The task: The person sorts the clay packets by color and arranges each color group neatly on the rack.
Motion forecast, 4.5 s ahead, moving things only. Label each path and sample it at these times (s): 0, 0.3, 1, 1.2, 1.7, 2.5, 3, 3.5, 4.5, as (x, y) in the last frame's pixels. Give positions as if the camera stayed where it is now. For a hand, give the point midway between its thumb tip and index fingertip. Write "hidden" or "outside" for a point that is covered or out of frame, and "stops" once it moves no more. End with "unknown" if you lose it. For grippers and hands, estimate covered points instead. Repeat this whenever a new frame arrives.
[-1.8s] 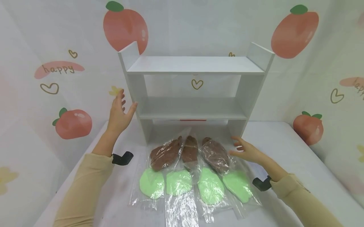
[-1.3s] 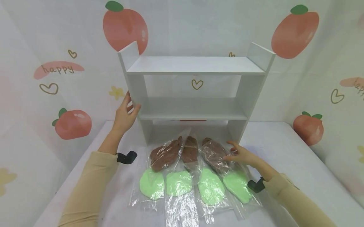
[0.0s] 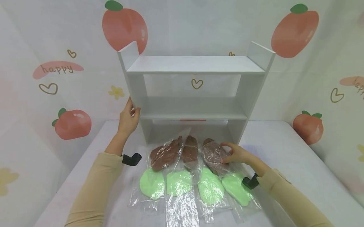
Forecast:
brown clay packet: (216, 156) (216, 155) (217, 155) (216, 154) (215, 151) (217, 143) (218, 140) (215, 129) (208, 107)
right hand: (220, 154) (220, 152) (222, 152) (223, 151) (224, 147) (228, 139) (229, 136) (230, 127) (228, 107)

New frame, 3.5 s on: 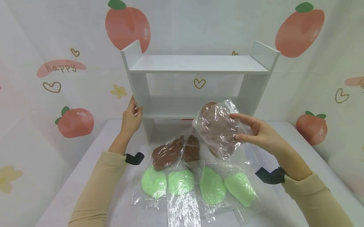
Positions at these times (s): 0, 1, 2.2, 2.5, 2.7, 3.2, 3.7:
brown clay packet: (218, 129) (211, 107) (185, 69) (177, 67) (173, 66) (167, 65) (160, 65)
right hand: (233, 127) (232, 106) (200, 64) (189, 59) (184, 57) (174, 56) (169, 55)

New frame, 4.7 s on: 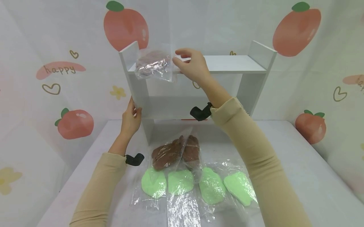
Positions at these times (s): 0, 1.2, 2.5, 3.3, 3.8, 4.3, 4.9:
right hand: (172, 54) (198, 107) (200, 146) (195, 151) (191, 153) (190, 153) (193, 151)

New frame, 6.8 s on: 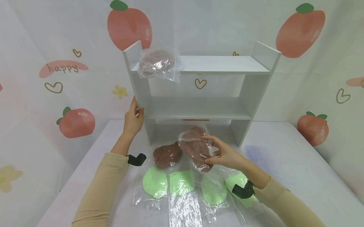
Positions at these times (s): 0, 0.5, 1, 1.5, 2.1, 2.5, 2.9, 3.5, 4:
brown clay packet: (197, 148) (195, 146) (199, 135) (204, 127) (209, 114) (213, 100) (216, 87) (214, 69) (207, 62)
right hand: (201, 151) (201, 150) (207, 140) (213, 133) (221, 121) (225, 108) (228, 94) (225, 72) (217, 60)

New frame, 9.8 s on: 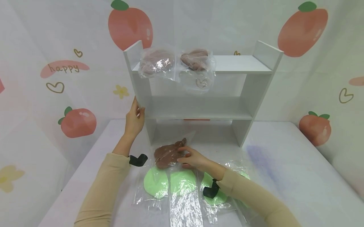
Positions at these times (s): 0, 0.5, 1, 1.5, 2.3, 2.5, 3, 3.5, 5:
brown clay packet: (170, 154) (170, 154) (175, 153) (181, 155) (188, 160) (190, 159) (195, 157) (203, 158) (235, 119)
right hand: (176, 156) (176, 155) (180, 152) (188, 152) (196, 153) (199, 152) (204, 148) (212, 147) (252, 118)

